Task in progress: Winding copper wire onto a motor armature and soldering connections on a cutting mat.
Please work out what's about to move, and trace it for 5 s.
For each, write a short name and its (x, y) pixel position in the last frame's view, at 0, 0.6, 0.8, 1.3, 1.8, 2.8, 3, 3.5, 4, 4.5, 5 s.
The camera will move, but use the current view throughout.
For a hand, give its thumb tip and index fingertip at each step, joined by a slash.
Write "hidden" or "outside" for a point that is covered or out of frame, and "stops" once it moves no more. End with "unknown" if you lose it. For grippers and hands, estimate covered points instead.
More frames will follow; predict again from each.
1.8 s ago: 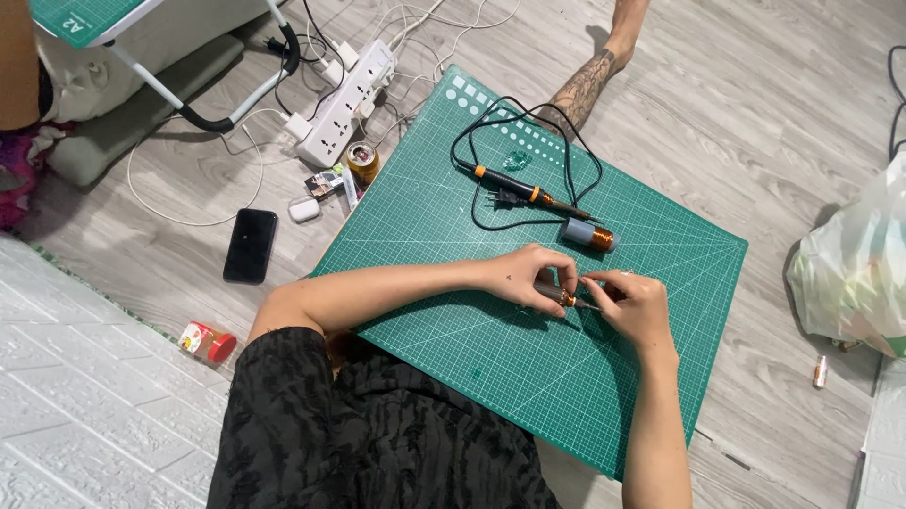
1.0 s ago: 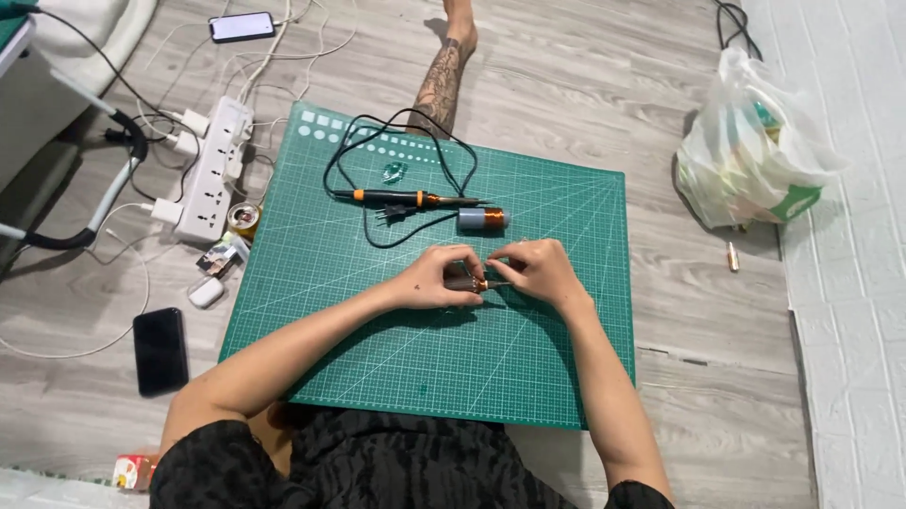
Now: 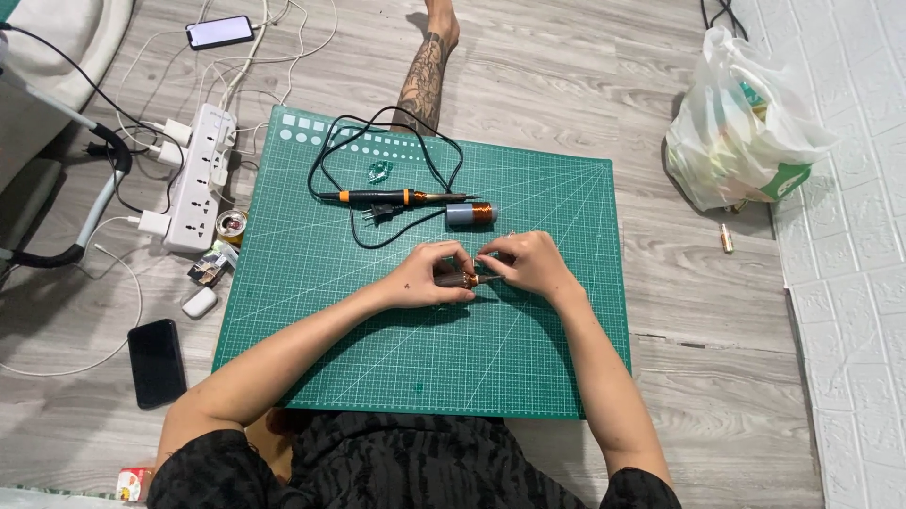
small copper-wound armature with thin metal shaft: (467, 280) (469, 284) (469, 283) (467, 277) (447, 242) (472, 279) (473, 279) (470, 276) (467, 258) (468, 260) (465, 252)
left hand: (472, 294)/(472, 270) (468, 298)/(474, 253) (469, 296)/(474, 257) (470, 294)/(472, 270) (458, 249)/(459, 239) (471, 296)/(472, 257) (470, 296)/(473, 249) (472, 295)/(473, 264) (473, 272)/(469, 257) (472, 270)/(470, 261) (468, 265)/(468, 253)
right hand: (483, 255)/(482, 253) (480, 258)/(480, 257) (477, 258)/(480, 257) (476, 257)/(477, 254) (473, 251)/(469, 255) (478, 255)/(503, 257) (475, 250)/(518, 255) (477, 238)/(526, 246) (491, 224)/(494, 218) (497, 217)/(478, 213) (498, 210)/(489, 206)

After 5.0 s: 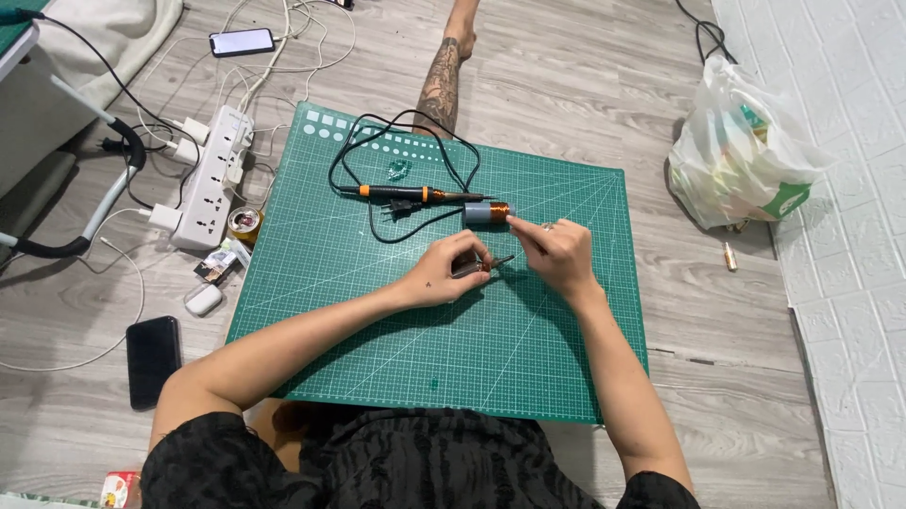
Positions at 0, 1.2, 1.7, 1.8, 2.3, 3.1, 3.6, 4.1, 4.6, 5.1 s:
small copper-wound armature with thin metal shaft: (484, 264) (493, 282) (493, 278) (493, 275) (485, 277) (484, 275) (482, 271) (474, 244) (488, 267) (488, 289)
left hand: (487, 277)/(488, 265) (493, 285)/(490, 289) (494, 282)/(489, 285) (492, 280)/(488, 281) (486, 288)/(491, 263) (485, 288)/(491, 259) (486, 285)/(486, 267) (477, 244)/(480, 242) (484, 268)/(492, 246) (485, 290)/(496, 235)
right hand: (519, 225)/(511, 220) (501, 251)/(496, 246) (510, 247)/(512, 201) (509, 247)/(516, 195) (496, 251)/(509, 232) (490, 252)/(524, 258) (491, 253)/(523, 259) (499, 253)/(515, 262) (507, 265)/(501, 261) (495, 254)/(524, 259)

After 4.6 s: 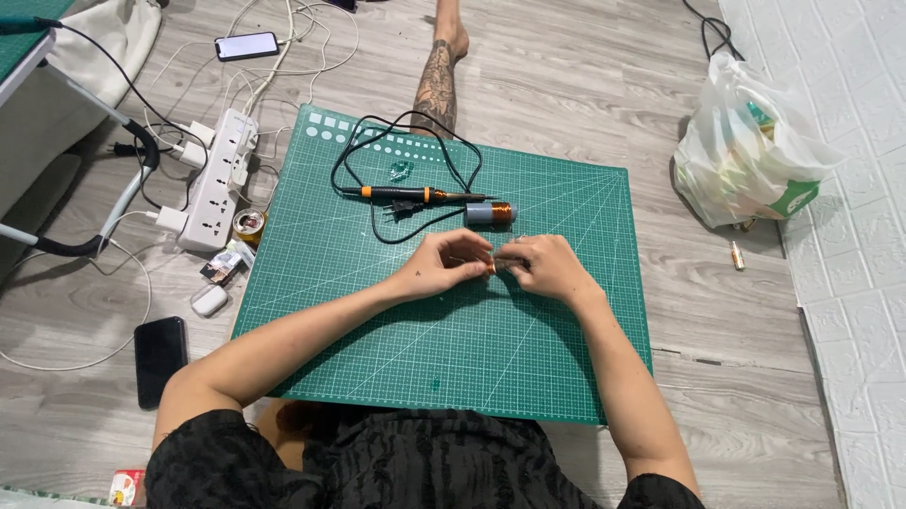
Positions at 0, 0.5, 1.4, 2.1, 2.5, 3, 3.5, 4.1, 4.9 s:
small copper-wound armature with thin metal shaft: (488, 266) (488, 288) (468, 240) (491, 292) (491, 289) (472, 249) (476, 255) (491, 291) (472, 248)
left hand: (484, 267)/(492, 245) (486, 289)/(496, 235) (466, 234)/(474, 237) (486, 286)/(494, 252) (493, 292)/(501, 256) (473, 246)/(479, 247) (485, 265)/(484, 252) (489, 307)/(498, 255) (473, 255)/(477, 243)
right hand: (507, 264)/(501, 260) (495, 253)/(524, 257) (500, 248)/(498, 252) (493, 262)/(490, 257) (495, 251)/(524, 256) (502, 240)/(509, 245) (500, 260)/(508, 268) (492, 267)/(527, 266) (493, 267)/(506, 270)

